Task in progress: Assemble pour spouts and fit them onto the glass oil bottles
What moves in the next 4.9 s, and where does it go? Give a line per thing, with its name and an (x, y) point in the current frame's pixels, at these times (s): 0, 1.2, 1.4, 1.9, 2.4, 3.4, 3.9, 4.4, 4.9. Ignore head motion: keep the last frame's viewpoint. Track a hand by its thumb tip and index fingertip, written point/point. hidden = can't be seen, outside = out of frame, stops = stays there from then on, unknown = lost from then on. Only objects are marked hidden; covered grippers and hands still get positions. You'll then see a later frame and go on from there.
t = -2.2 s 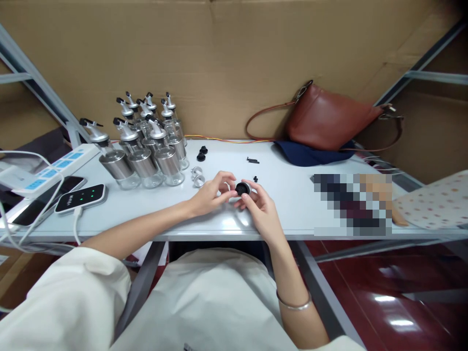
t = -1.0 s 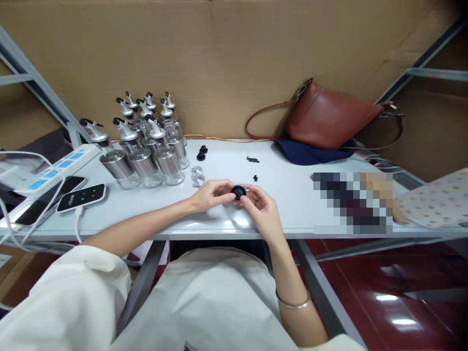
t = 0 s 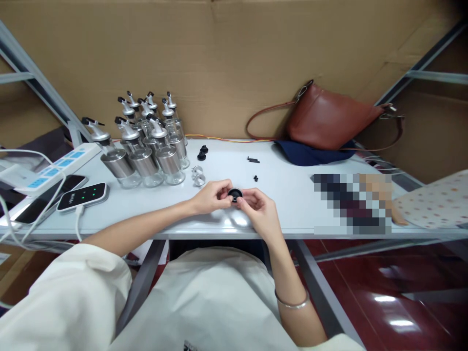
silver pour spout with black stopper: (235, 194) (238, 190) (236, 184) (232, 180) (233, 181) (239, 195) (241, 191) stops
black spout lever: (253, 160) (253, 160) (253, 160) (253, 160) (253, 161) (244, 183) (246, 182) (247, 182) (245, 189)
left hand: (232, 200)/(227, 198) (239, 201)/(242, 188) (237, 192)/(239, 181) (235, 191)/(235, 179) (235, 194)/(232, 168) (236, 209)/(240, 170) (237, 204)/(244, 176) stops
right hand: (236, 199)/(239, 197) (244, 194)/(242, 191) (252, 184)/(248, 183) (260, 164)/(259, 164) (260, 165)/(260, 166) (249, 188)/(246, 185) (250, 189)/(248, 186) (239, 198)/(248, 187) (241, 195)/(246, 192)

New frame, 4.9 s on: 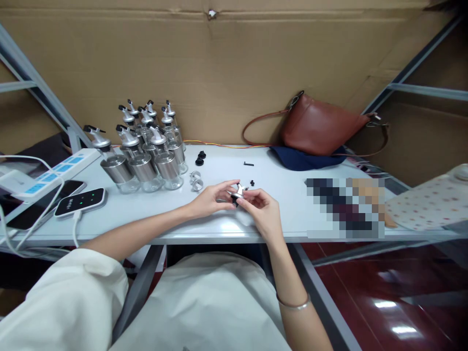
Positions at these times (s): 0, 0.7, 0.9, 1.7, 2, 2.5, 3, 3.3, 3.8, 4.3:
right hand: (237, 199)/(243, 196) (248, 199)/(241, 198) (253, 193)/(249, 191) (249, 192)/(244, 190) (254, 190)/(248, 188) (250, 192)/(244, 191) (247, 194)/(243, 189) (242, 197)/(241, 188) (241, 199)/(238, 190) (248, 196)/(243, 190)

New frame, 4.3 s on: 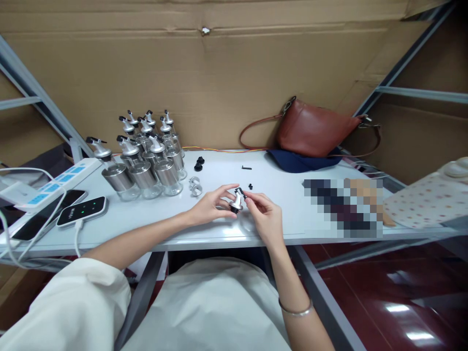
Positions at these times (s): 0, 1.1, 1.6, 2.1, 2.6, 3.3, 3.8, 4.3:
black spout lever: (241, 192) (239, 188) (238, 191) (233, 187) hidden hidden hidden hidden
left hand: (235, 219)/(239, 186) (234, 212)/(237, 185) (234, 214)/(237, 189) (237, 210)/(231, 200) (232, 206)/(239, 204) (156, 133)/(168, 131) (164, 144)/(171, 139) (165, 132)/(176, 129)
right hand: (246, 200)/(241, 194) (239, 203)/(238, 187) (236, 207)/(238, 196) (233, 207)/(236, 191) (236, 208)/(236, 189) (236, 202)/(232, 197) stops

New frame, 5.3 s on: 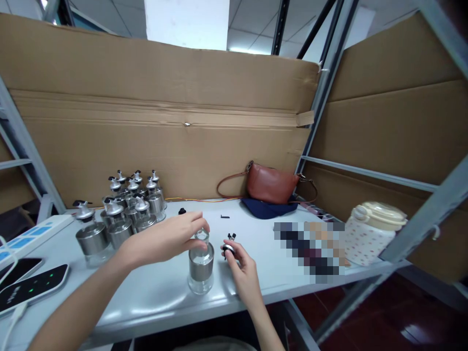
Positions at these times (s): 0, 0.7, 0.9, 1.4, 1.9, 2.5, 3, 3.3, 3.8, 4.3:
silver pour spout with black stopper: (229, 248) (216, 217) (214, 220) (208, 222) (207, 225) (208, 228) (207, 229) (206, 233) (211, 237) (216, 239)
glass oil bottle with steel sleeve: (201, 263) (206, 261) (207, 261) (206, 264) (206, 266) (205, 262) (205, 263) (205, 265) (208, 270) (213, 271)
left hand: (206, 241)/(205, 238) (223, 240)/(217, 229) (225, 246)/(216, 244) (221, 246)/(217, 246) (219, 245)/(220, 246) (202, 224)/(212, 247) (205, 222)/(211, 245) (204, 225)/(209, 242) (212, 247)/(217, 235) (223, 261)/(214, 242)
right hand: (227, 250)/(223, 243) (212, 235)/(210, 211) (209, 239)/(206, 219) (203, 239)/(197, 226) (206, 237)/(196, 231) (194, 264)/(198, 228) (198, 256)/(204, 230) (201, 251)/(201, 235) (203, 273)/(223, 236) (206, 276)/(216, 241)

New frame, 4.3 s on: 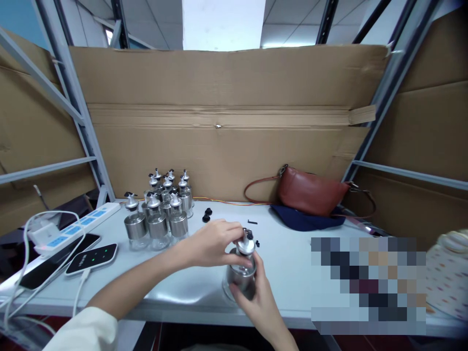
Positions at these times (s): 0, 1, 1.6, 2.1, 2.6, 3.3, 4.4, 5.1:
silver pour spout with black stopper: (246, 244) (172, 189) hidden hidden hidden hidden hidden hidden
glass oil bottle with steel sleeve: (241, 276) (172, 206) hidden hidden hidden hidden hidden hidden
bare silver pour spout: (203, 242) (203, 242) (203, 242) (203, 242) hidden hidden hidden (223, 254)
left hand: (254, 268)/(244, 246) (191, 187)/(183, 186) (185, 201)/(181, 195) (211, 204)/(214, 200) (223, 249)/(227, 245) (223, 246)/(227, 244) (215, 232)/(213, 237) (220, 251)/(226, 250)
right hand: (233, 280)/(245, 245) (244, 270)/(240, 266) (237, 270)/(237, 281) (216, 273)/(204, 248) (214, 268)/(206, 251) (213, 271)/(209, 252) (216, 266)/(210, 257) (220, 257)/(217, 254)

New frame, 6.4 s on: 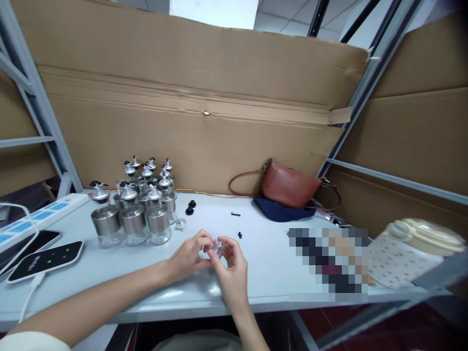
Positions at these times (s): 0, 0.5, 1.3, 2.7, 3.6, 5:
small black spout plug: (240, 236) (240, 236) (240, 236) (230, 246) stops
left hand: (214, 259)/(213, 247) (214, 259)/(217, 246) (210, 256)/(219, 252) (214, 262)/(221, 259) (218, 273)/(227, 264) (221, 269)/(222, 253)
right hand: (212, 249)/(218, 241) (222, 243)/(222, 234) (242, 246)/(240, 235) (231, 248)/(234, 246) (227, 250)/(229, 248) (230, 250)/(239, 246)

